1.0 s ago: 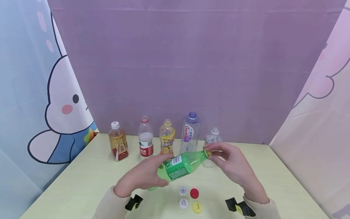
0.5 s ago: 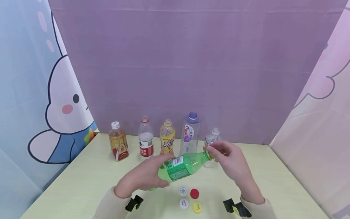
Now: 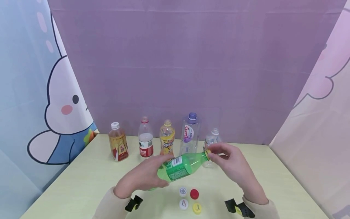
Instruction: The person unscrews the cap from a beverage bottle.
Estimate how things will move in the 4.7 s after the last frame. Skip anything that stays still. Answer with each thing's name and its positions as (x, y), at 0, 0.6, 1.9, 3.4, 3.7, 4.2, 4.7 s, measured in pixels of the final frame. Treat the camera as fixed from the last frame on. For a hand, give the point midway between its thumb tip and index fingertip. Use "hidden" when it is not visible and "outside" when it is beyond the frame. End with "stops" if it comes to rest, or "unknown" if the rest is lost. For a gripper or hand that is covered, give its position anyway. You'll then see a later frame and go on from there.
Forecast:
green plastic soda bottle: (177, 168) (178, 168) (177, 168) (177, 168) (175, 165) (174, 159) (172, 155)
orange-yellow bottle cap: (208, 155) (209, 155) (208, 155) (209, 152) (211, 148) (207, 157) (199, 171)
left hand: (171, 171) (171, 171) (170, 171) (170, 170) (169, 167) (168, 161) (168, 158)
right hand: (207, 152) (207, 152) (206, 151) (207, 150) (210, 148) (204, 157) (195, 173)

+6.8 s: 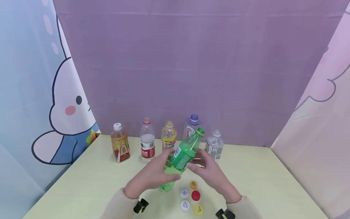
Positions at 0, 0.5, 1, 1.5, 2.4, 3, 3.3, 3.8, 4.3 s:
green plastic soda bottle: (182, 159) (188, 162) (202, 163) (215, 159) (233, 154) (239, 145) (237, 144) (233, 148) (233, 148)
left hand: (178, 162) (183, 167) (159, 151) (123, 133) (118, 136) (118, 137) (118, 137) (116, 140) (121, 137)
right hand: (187, 156) (190, 153) (204, 155) (216, 153) (233, 150) (239, 140) (237, 139) (234, 143) (234, 146)

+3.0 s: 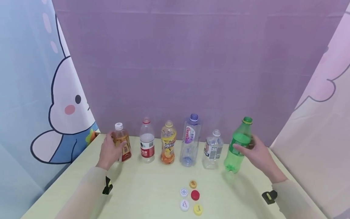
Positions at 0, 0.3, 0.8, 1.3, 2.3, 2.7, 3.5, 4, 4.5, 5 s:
green plastic soda bottle: (239, 145) (237, 144) (232, 148) stops
amber-labeled tea bottle: (122, 144) (121, 144) (119, 146) (123, 145) (151, 151) (164, 158) (175, 164) (176, 164) (177, 166) (178, 167)
white tea bottle cap: (119, 126) (118, 126) (116, 129) (120, 124) (154, 126) (171, 132) (188, 148) (190, 151) (192, 154) (195, 157)
left hand: (117, 136) (117, 136) (115, 139) (120, 137) (153, 142) (168, 150) (179, 161) (179, 162) (180, 165) (182, 168)
right hand: (239, 140) (237, 139) (233, 143) (234, 146) (233, 140) (216, 142) (206, 144) (203, 147) (201, 150) (197, 153)

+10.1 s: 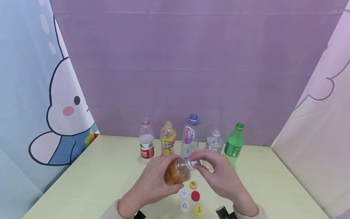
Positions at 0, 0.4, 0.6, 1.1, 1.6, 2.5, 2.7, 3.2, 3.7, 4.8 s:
amber-labeled tea bottle: (177, 171) (177, 171) (177, 171) (177, 171) (177, 171) (165, 158) (163, 156) (149, 156) (137, 148) (126, 147)
white tea bottle cap: (193, 162) (194, 161) (194, 161) (194, 162) (194, 161) (198, 156) (196, 158) (195, 169) (187, 176) (183, 180)
left hand: (181, 172) (181, 171) (180, 171) (181, 172) (180, 171) (167, 157) (166, 155) (151, 149) (137, 141) (124, 139)
right hand: (191, 164) (191, 160) (191, 161) (192, 162) (191, 162) (195, 157) (193, 160) (192, 170) (184, 178) (180, 182)

